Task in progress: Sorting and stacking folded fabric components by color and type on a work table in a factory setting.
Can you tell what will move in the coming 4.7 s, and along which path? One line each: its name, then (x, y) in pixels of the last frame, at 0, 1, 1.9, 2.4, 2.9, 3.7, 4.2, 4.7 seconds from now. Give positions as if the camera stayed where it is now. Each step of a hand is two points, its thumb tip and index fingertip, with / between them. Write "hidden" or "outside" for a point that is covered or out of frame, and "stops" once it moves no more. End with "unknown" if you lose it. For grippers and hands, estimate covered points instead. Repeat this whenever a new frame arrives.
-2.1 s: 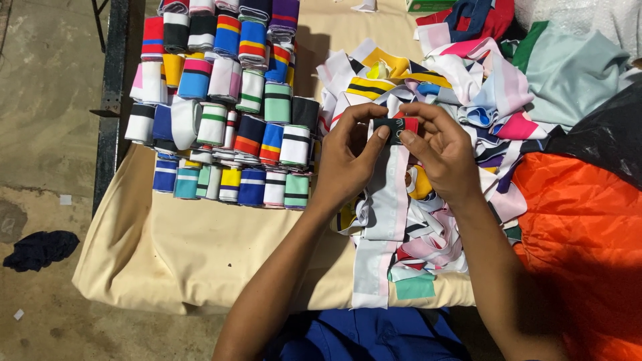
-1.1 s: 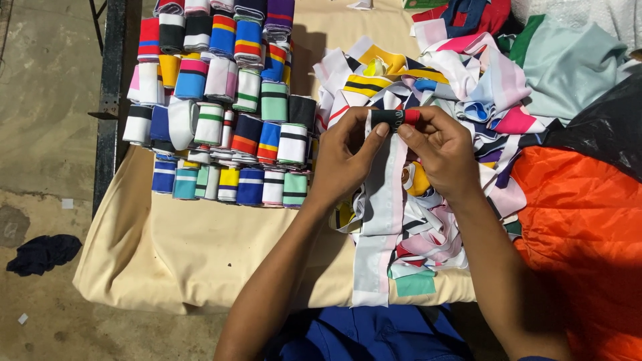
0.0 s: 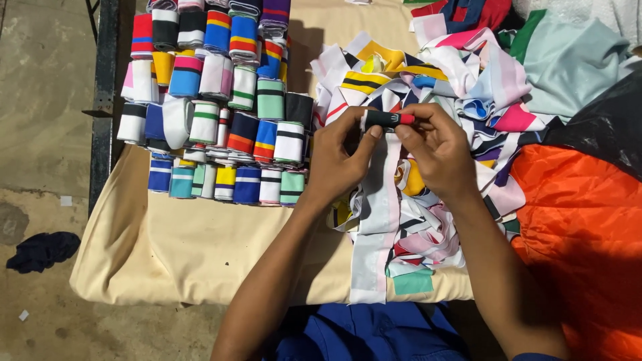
left hand: (376, 125)/(382, 117) (382, 125)/(379, 118) (386, 124)/(388, 114) (383, 128)/(391, 112) (380, 125)/(390, 112) (389, 130)/(388, 113) (388, 132)/(386, 119) (383, 122)/(384, 110)
right hand: (403, 128)/(401, 115) (403, 129)/(397, 105) (401, 131)/(403, 118) (403, 136)/(405, 121) (418, 132)/(402, 110) (405, 127)/(406, 115) stops

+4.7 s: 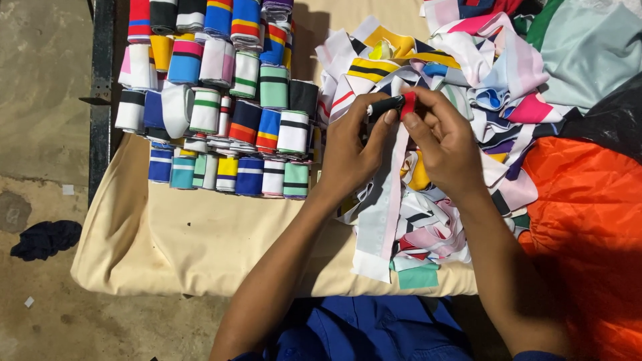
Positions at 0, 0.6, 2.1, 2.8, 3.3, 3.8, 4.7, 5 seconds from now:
left hand: (390, 113)/(393, 100) (383, 127)/(387, 108) (386, 119)/(390, 105) (395, 118)/(394, 106) (388, 116)/(390, 108) (388, 114)/(389, 103) (398, 117)/(388, 80) (383, 112)/(382, 97)
right hand: (410, 120)/(406, 93) (413, 120)/(408, 102) (410, 124)/(410, 106) (418, 121)/(409, 96) (412, 122)/(407, 107) (411, 121)/(408, 103) (406, 124)/(396, 108) (410, 121)/(403, 108)

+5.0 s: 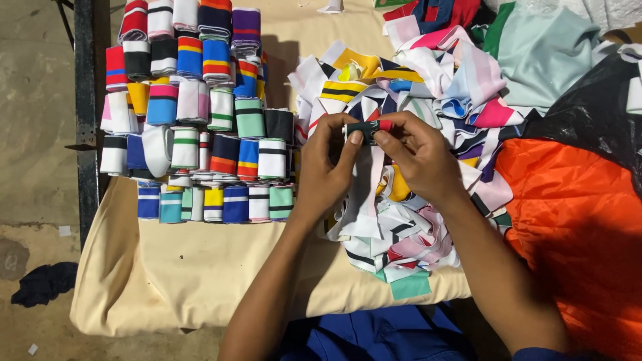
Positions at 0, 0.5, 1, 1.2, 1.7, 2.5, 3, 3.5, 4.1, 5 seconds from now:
left hand: (356, 132)/(354, 117) (359, 129)/(357, 116) (357, 133)/(353, 109) (361, 132)/(354, 108) (365, 132)/(364, 118) (359, 128)/(347, 104) (362, 131)/(356, 113) (366, 131)/(363, 113) (371, 141)/(365, 110) (369, 140)/(359, 128)
right hand: (385, 136)/(377, 124) (384, 138)/(378, 120) (391, 144)/(385, 116) (388, 141)/(381, 106) (384, 139)/(383, 119) (378, 133)/(367, 103) (375, 137)/(378, 88) (387, 132)/(388, 116) (393, 139)/(381, 118) (379, 141)/(368, 128)

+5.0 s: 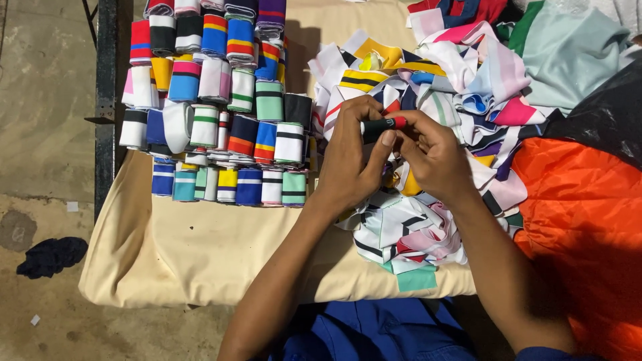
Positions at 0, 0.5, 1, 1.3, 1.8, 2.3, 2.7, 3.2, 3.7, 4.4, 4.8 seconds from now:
black and red fabric strip with white backing: (382, 127) (394, 121) (392, 119) (392, 122) (386, 118) (391, 122) (391, 117) (395, 139) (287, 200) (156, 208) (154, 184)
left hand: (388, 132)/(378, 120) (382, 131)/(383, 110) (386, 126)/(379, 92) (380, 126)/(377, 106) (380, 126)/(384, 106) (384, 127)/(384, 98) (386, 124)/(387, 106) (389, 154)/(391, 141) (285, 216)/(276, 202) (148, 207)/(148, 204) (150, 186)/(146, 180)
right hand: (396, 135)/(386, 122) (408, 129)/(400, 109) (409, 126)/(403, 98) (403, 128)/(401, 103) (397, 128)/(395, 110) (408, 131)/(398, 109) (407, 123)/(409, 100) (404, 138)/(405, 120) (288, 208)/(286, 186) (152, 204)/(146, 197) (149, 199)/(142, 178)

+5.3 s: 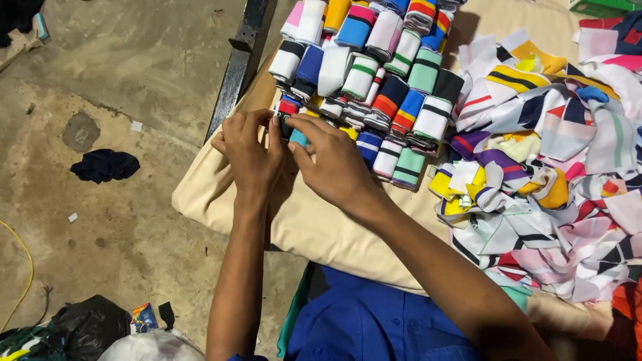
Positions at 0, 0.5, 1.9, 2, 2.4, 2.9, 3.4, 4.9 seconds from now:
pile of loose fabric strips: (532, 183) (532, 183) (599, 175) (604, 174) (585, 169) (575, 173) (588, 172) outside
white fabric strip with black stripe: hidden hidden (626, 153) (622, 146) (617, 115) (599, 123) (607, 116) (589, 140)
left hand: (276, 119)/(272, 118) (271, 118)/(270, 108) (550, 166)/(605, 111) (573, 157)/(604, 93) (623, 115)/(587, 53) (567, 129)/(553, 79) (570, 132)/(563, 83) (558, 110)/(592, 99)
right hand: (294, 143)/(283, 120) (319, 177)/(305, 146) outside outside outside/(638, 102) outside outside (578, 117)/(593, 102)

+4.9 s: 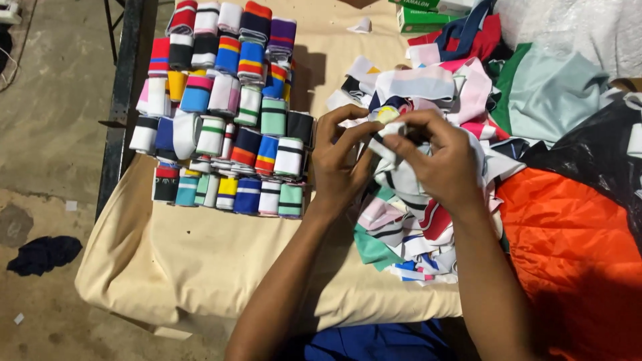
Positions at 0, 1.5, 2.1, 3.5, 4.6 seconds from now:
white fabric strip with black stripe: (399, 155) (406, 160) (406, 163) (405, 173) (395, 177)
left hand: (370, 137)/(380, 127) (381, 135)/(394, 120) (391, 135)/(398, 119) (383, 162)/(385, 105) (403, 172)/(392, 107)
right hand: (389, 137)/(397, 123) (443, 135)/(432, 149) (418, 145)/(425, 121) (420, 252)/(435, 251) (388, 241)/(392, 239)

